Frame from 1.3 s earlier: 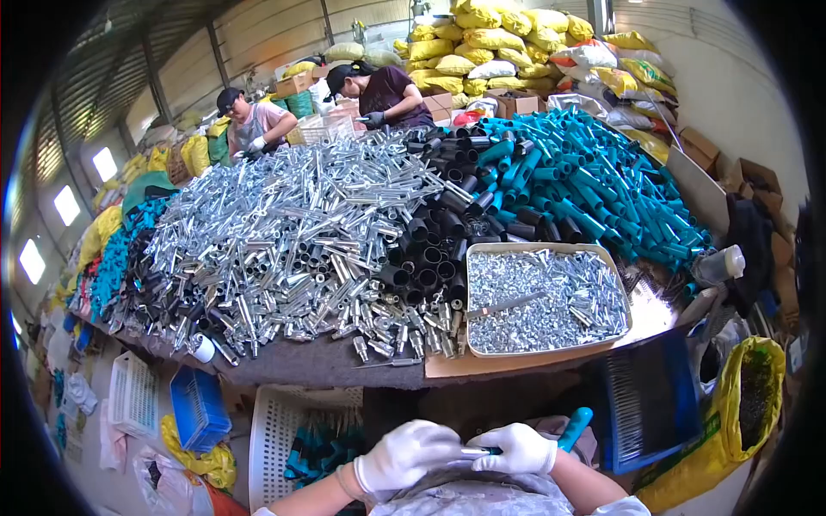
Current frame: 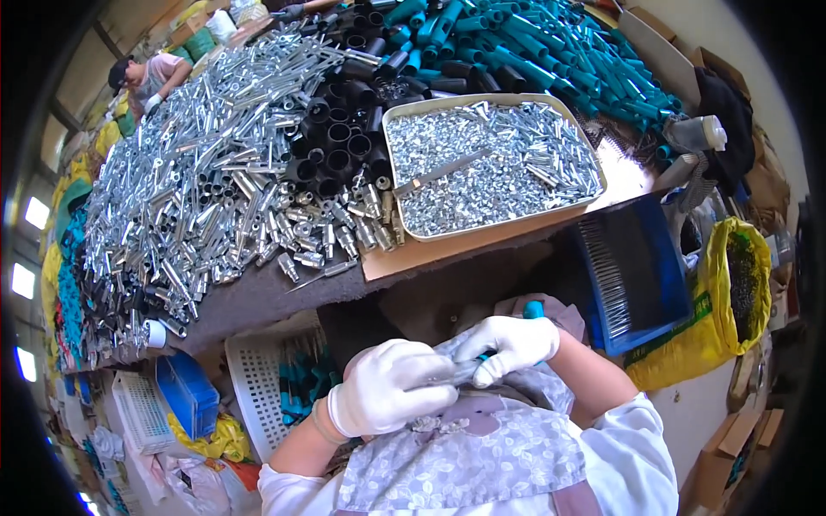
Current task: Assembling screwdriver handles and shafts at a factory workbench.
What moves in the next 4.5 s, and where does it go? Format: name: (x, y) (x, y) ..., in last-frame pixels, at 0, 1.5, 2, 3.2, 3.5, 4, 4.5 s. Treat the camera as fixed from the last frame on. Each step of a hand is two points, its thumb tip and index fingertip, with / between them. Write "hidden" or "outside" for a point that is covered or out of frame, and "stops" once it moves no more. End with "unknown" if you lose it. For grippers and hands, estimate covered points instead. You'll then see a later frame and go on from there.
teal and black assembled screwdriver: (465, 370) (442, 339) (465, 329) (415, 346) (258, 384) (330, 396) hidden
teal handle end cap: (533, 311) hidden hidden (402, 367) (211, 402) hidden hidden
left hand: (434, 394)/(447, 379) (449, 353)/(439, 337) (468, 333)/(454, 312) (407, 384)/(401, 350) (241, 426)/(224, 393) (367, 389)/(365, 379) (317, 352)/(318, 336)
right hand: (468, 387)/(453, 370) (444, 335)/(445, 337) (460, 308)/(456, 316) (454, 285)/(446, 290) (451, 280)/(445, 280) (479, 306)/(472, 310) (477, 236)/(462, 239)

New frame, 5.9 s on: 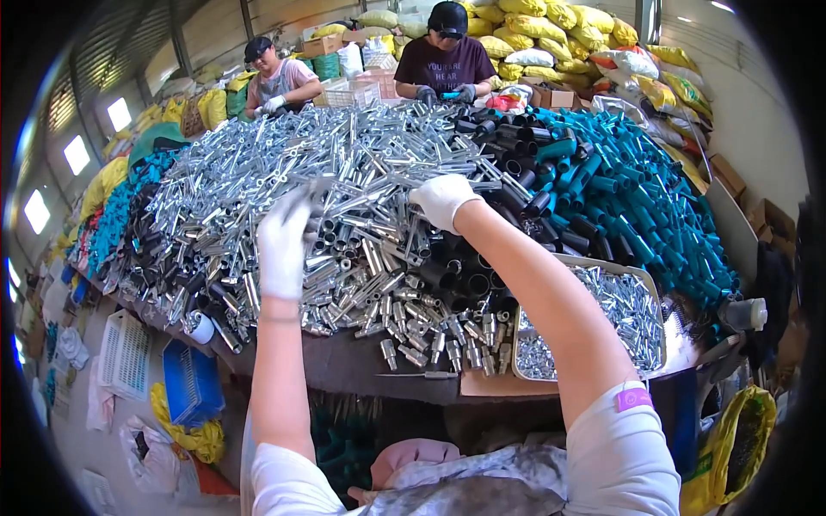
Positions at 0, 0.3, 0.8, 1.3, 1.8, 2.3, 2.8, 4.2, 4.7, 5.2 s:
slotted steel tube: hidden (419, 182) (485, 439) (507, 427) (479, 444) (508, 454) (520, 437) (462, 440) (454, 435) (468, 438)
stepped steel plunger rod: (314, 206) (321, 334) (443, 437) (456, 419) (459, 428) (461, 435) (451, 428) hidden hidden hidden
left hand: (307, 205)/(313, 187) (336, 344)/(320, 305) (456, 443)/(462, 431) (450, 414)/(465, 405) (446, 421)/(471, 428) (433, 411)/(457, 416) (463, 430)/(469, 422) (480, 458)/(475, 398) (467, 447)/(454, 392) (454, 436)/(438, 398)
right hand: (429, 209)/(423, 207) (448, 197)/(442, 188) (505, 443)/(495, 432) (526, 434)/(518, 420) (478, 465)/(495, 439) (480, 460)/(495, 437) (510, 443)/(521, 423) (528, 373)/(528, 363) (558, 220)/(559, 220) (622, 270)/(614, 267)

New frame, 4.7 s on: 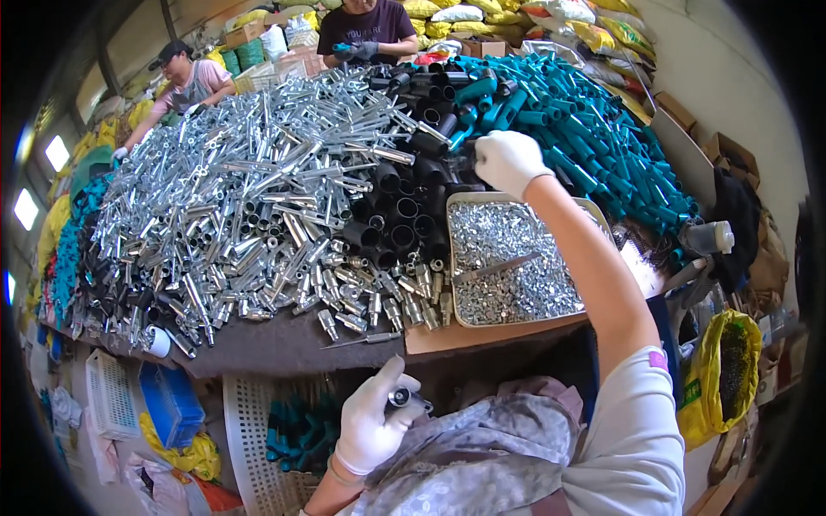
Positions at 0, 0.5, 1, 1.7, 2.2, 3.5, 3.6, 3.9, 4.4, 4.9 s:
slotted steel tube: (407, 400) (420, 401) (430, 396) (469, 423) (465, 419) (438, 398) (431, 398) (418, 394) (432, 410) (447, 423)
coil spring: hidden (546, 200) (490, 404) hidden hidden (462, 366) (455, 366) (444, 363) (469, 383) (489, 403)
thin steel shaft with thick end: hidden hidden hidden hidden hidden (484, 407) (480, 408) (467, 414) (518, 378) (511, 395)
left hand: (425, 410)/(395, 355) (403, 401)/(379, 364) (391, 390)/(380, 355) (465, 437)/(478, 407) (468, 428)/(470, 412) (444, 419)/(435, 387) (437, 418)/(428, 387) (423, 412)/(416, 384) (439, 424)/(432, 396) (451, 437)/(450, 410)
right hand: (483, 160)/(485, 160) (558, 200)/(549, 198) (506, 405)/(496, 405) (492, 418)/(477, 407) (609, 326)/(605, 324) (492, 411)/(482, 396) (485, 415)/(474, 399) (471, 424)/(464, 407) (536, 384)/(533, 377) (510, 407)/(505, 396)

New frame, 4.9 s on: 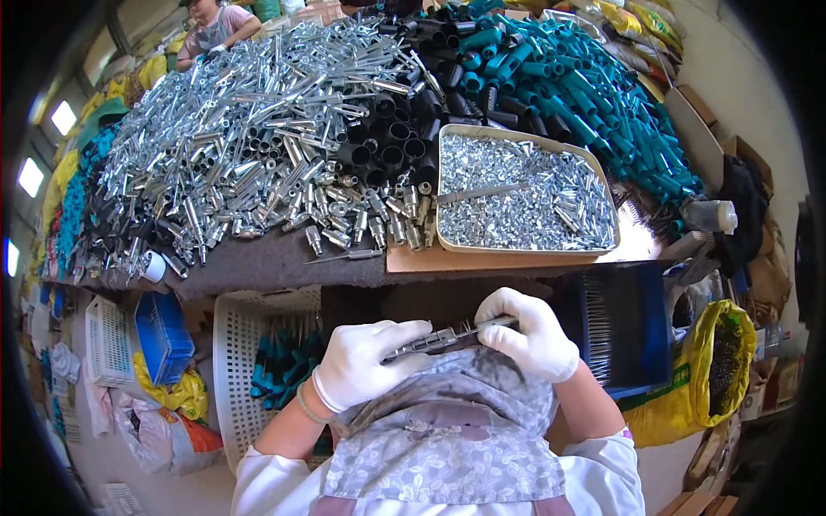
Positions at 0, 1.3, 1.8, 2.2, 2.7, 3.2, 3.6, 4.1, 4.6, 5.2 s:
slotted steel tube: (418, 346) (427, 351) (425, 347) (423, 337) (429, 332) (429, 322) (418, 353) hidden hidden hidden
thin steel shaft with thick end: (488, 325) (479, 332) (458, 333) hidden hidden hidden hidden hidden hidden hidden
slotted teal handle body: hidden hidden hidden hidden hidden (562, 263) (509, 326) (455, 365) (470, 348) (453, 342)
left hand: (422, 363)/(423, 331) (431, 370)/(431, 340) (428, 359)/(427, 336) (425, 352)/(423, 327) (426, 343)/(427, 323) (433, 339)/(434, 311) (421, 367)/(423, 338) (435, 393)/(442, 347) (458, 374)/(462, 335) (441, 368)/(442, 328)
right hand: (484, 336)/(482, 325) (496, 341)/(493, 314) (467, 363)/(459, 335) (510, 325)/(502, 296) (614, 153)/(621, 145) (605, 254)/(590, 248) (544, 314)/(525, 312) (462, 374)/(458, 345) (511, 276)/(507, 262) (553, 214)/(555, 214)

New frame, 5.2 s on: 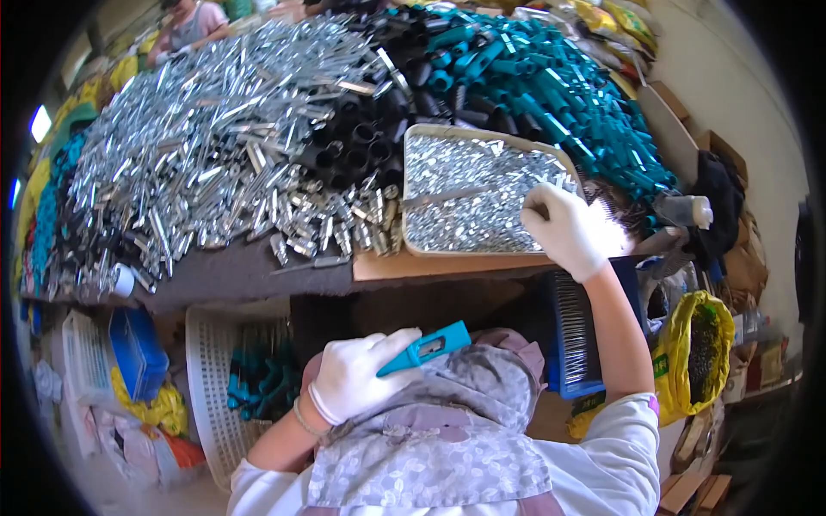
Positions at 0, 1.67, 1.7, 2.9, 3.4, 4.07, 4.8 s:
slotted teal handle body: (426, 350) (400, 352) (400, 352) (440, 341) (483, 325) (494, 309) (440, 334)
left hand: (415, 376)/(414, 336) (399, 369)/(396, 338) (399, 369)/(396, 338) (410, 364)/(422, 329) (459, 322)/(463, 300) (480, 309)/(497, 276) (434, 354)/(431, 325)
right hand: (525, 216)/(526, 215) (419, 347)/(416, 339) (420, 346)/(418, 339) (441, 297)/(437, 289) (428, 217)/(428, 157) (558, 143)/(499, 93) (520, 211)/(520, 207)

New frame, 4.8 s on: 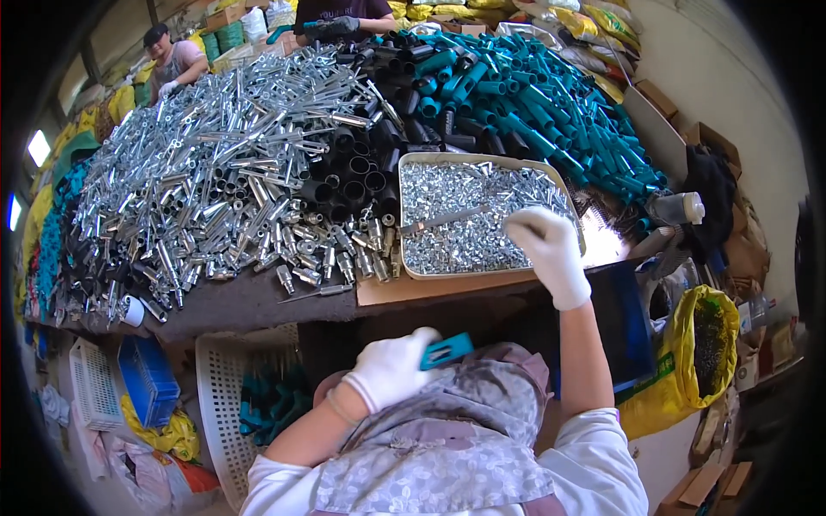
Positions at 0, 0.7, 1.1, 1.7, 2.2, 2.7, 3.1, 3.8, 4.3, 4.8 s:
slotted steel tube: hidden hidden hidden hidden hidden hidden hidden hidden (338, 405) (368, 417)
slotted teal handle body: (441, 352) (412, 361) (410, 380) (412, 379) (415, 373) (426, 361) (404, 344) (417, 357) (328, 339) (375, 346)
left hand: (437, 372)/(433, 344) (405, 385)/(403, 349) (404, 391)/(412, 332) (409, 392)/(414, 331) (415, 394)/(411, 336) (414, 390)/(413, 359) (397, 375)/(394, 344) (405, 380)/(412, 353) (305, 359)/(338, 339) (354, 360)/(377, 339)
right hand: (507, 229)/(507, 224) (488, 274)/(484, 269) (417, 373)/(420, 366) (426, 388)/(415, 364) (439, 375)/(432, 357) (497, 245)/(502, 245) (472, 307)/(471, 303) (414, 363)/(415, 342) (362, 203)/(362, 199) (440, 304)/(436, 268)

